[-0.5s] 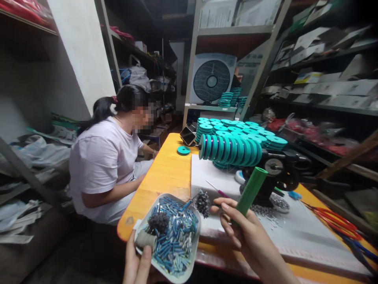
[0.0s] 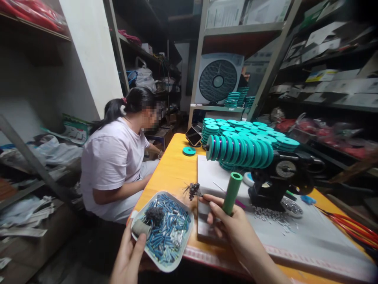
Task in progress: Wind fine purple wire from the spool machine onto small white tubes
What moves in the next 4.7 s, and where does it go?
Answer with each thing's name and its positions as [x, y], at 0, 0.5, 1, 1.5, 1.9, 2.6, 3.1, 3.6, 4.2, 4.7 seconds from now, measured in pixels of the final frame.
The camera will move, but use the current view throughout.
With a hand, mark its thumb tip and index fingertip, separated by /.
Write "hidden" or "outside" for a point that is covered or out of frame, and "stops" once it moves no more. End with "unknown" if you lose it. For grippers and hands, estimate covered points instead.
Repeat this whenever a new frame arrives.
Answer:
white tray of small blue parts: [164, 230] [169, 218] [178, 201] [179, 187] stops
green plastic tube: [230, 197] [229, 196] [239, 195] [244, 202] [243, 203] [246, 204] [250, 203] [254, 202] [234, 217] [206, 264]
dark bristly bundle with black stem: [193, 191] [194, 188] [202, 185] [203, 187] [203, 187] [198, 196] [196, 197] [201, 197] [197, 196] [189, 211]
dark bristly bundle with black stem: [154, 217] [159, 208] [170, 196] [173, 191] [174, 183] [171, 188] [178, 194] [148, 217] [158, 207] [156, 214]
left hand: [152, 228]/[134, 213] [156, 240]/[148, 206] [174, 219]/[162, 194] [174, 189]/[176, 188] [172, 184]/[172, 182] [177, 186]/[171, 186] [188, 193]/[188, 196] [160, 217]/[157, 222] [169, 204]/[166, 210] [165, 211]/[165, 210]
right hand: [208, 200]/[202, 197] [206, 199]/[201, 195] [214, 198]/[209, 192] [216, 201]/[210, 195] [216, 202]/[210, 196] [216, 204]/[209, 206] [218, 204]/[211, 204] [220, 204]/[215, 204] [212, 209]/[206, 206] [202, 240]/[192, 226]

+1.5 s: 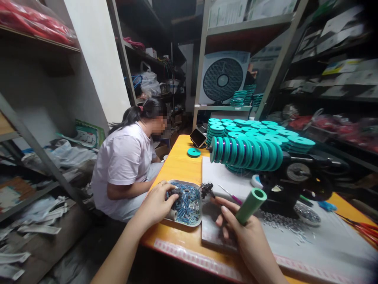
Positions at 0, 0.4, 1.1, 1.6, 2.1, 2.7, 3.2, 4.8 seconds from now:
green plastic tube: [250, 207] [250, 208] [253, 210] [256, 208] [261, 207] [239, 224] [209, 272] [291, 271]
dark bristly bundle with black stem: [207, 190] [207, 190] [202, 200] [200, 200] [205, 201] [200, 199] [193, 215] [196, 217]
dark bristly bundle with black stem: [174, 195] [175, 187] [171, 192] [179, 199] [148, 221] [159, 211] [157, 218] [167, 205]
left hand: [177, 192]/[179, 190] [174, 187]/[174, 184] [179, 189]/[173, 189] [191, 197]/[191, 200] [161, 220]/[159, 225] [171, 208]/[169, 214] [168, 214]/[167, 214] [161, 207]/[168, 196]
right hand: [220, 205]/[215, 199] [220, 207]/[214, 200] [219, 209]/[213, 210] [221, 208]/[215, 208] [224, 209]/[219, 208] [215, 214]/[210, 210] [206, 246]/[195, 231] [255, 237]/[247, 226]

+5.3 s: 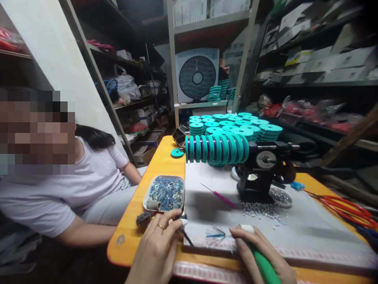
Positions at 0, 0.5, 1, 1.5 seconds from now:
green plastic tube: [266, 265] [267, 271] [268, 276] hidden
dark bristly bundle with black stem: [182, 221] [164, 222] [173, 223] [173, 223]
left hand: [172, 233]/[184, 225] [148, 232]/[152, 218] [155, 235]/[153, 219] [154, 225]/[147, 209]

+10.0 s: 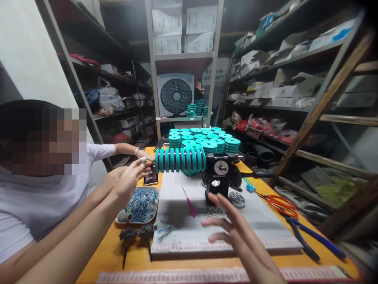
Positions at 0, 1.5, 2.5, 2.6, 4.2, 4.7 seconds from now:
left hand: [145, 165]/[146, 159] [160, 176]/[162, 179] [173, 180]/[173, 183] [174, 178]/[175, 185] [183, 229]/[193, 264] [101, 180]/[123, 179]
right hand: [228, 239]/[213, 207] [184, 180]/[187, 168] [186, 185]/[186, 176] [190, 180]/[186, 175] [188, 267]/[195, 276] [178, 215]/[164, 215]

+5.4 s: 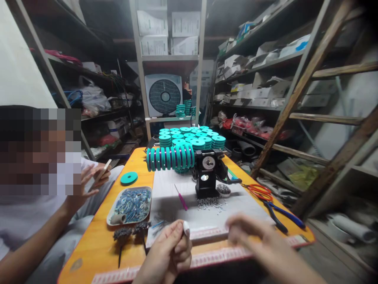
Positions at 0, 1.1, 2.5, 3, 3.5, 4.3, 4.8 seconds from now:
left hand: [184, 222]/[186, 236] [174, 251]/[174, 263] [101, 182]/[99, 172] [102, 184]/[101, 172] [103, 185]/[98, 172] [82, 168]/[84, 162] outside
right hand: [229, 222]/[227, 223] [215, 162]/[215, 158] [143, 163]/[148, 161] [144, 164]/[150, 161] [144, 164]/[151, 161] [116, 204]/[119, 197] [119, 181]/[124, 175]

